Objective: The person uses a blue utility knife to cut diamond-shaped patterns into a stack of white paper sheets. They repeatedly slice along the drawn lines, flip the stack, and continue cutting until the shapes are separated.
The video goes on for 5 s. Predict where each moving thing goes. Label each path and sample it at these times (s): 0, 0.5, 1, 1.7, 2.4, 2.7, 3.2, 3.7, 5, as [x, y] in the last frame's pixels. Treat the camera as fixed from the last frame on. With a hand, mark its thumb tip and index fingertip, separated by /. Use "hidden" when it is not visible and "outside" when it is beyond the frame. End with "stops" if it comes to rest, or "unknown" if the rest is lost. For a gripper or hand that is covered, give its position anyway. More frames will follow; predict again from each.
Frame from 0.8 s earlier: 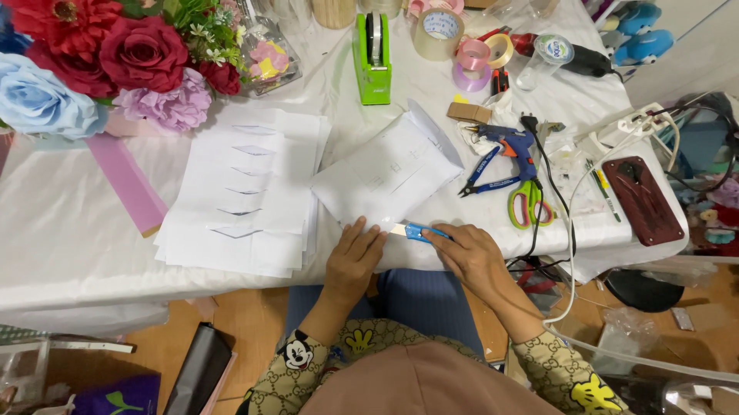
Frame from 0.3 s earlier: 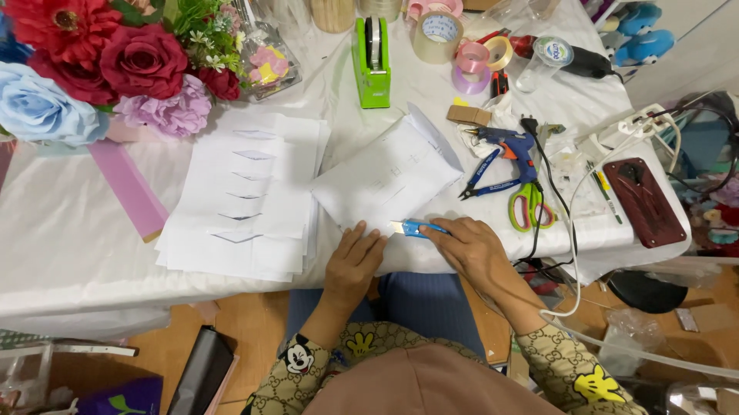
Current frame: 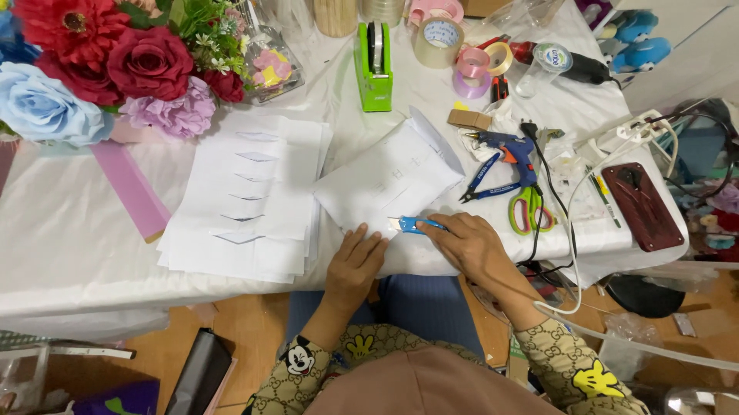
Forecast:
blue utility knife: [418, 225] [412, 213] [404, 197] [378, 174] [371, 168] [364, 162] [432, 146] [468, 188] [435, 190]
folded white paper with pencil marks: [389, 180] [386, 180] [381, 180] [374, 177] [373, 177] [372, 176] [377, 187] [397, 200] [406, 221]
left hand: [383, 246]/[388, 239] [381, 246]/[387, 240] [373, 243]/[373, 220] [379, 243]/[380, 231] [377, 245]/[379, 232] [377, 243]/[379, 231] [343, 257]/[322, 239] [393, 291]/[369, 266] [394, 249]/[384, 211]
right hand: [434, 233]/[418, 225] [433, 221]/[417, 214] [431, 210]/[414, 200] [397, 184]/[381, 170] [392, 175]/[371, 164] [383, 171]/[366, 160] [444, 163]/[439, 140] [466, 201]/[463, 200] [421, 224]/[448, 177]

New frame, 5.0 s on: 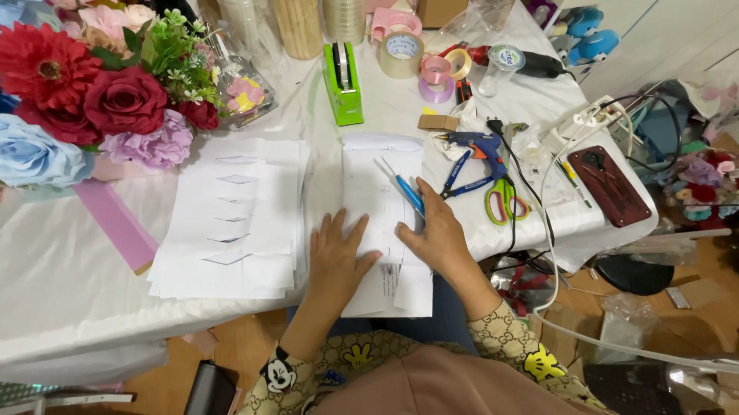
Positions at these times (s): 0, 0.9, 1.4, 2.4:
blue utility knife: [409, 193] [405, 198] [389, 196] [496, 244]
left hand: [378, 253]/[364, 218] [384, 182]/[354, 150] [384, 182]/[346, 157] [421, 212]/[407, 177]
right hand: [399, 225]/[420, 178] [405, 214]/[413, 177] [410, 212]/[401, 174] [495, 257]/[485, 252]

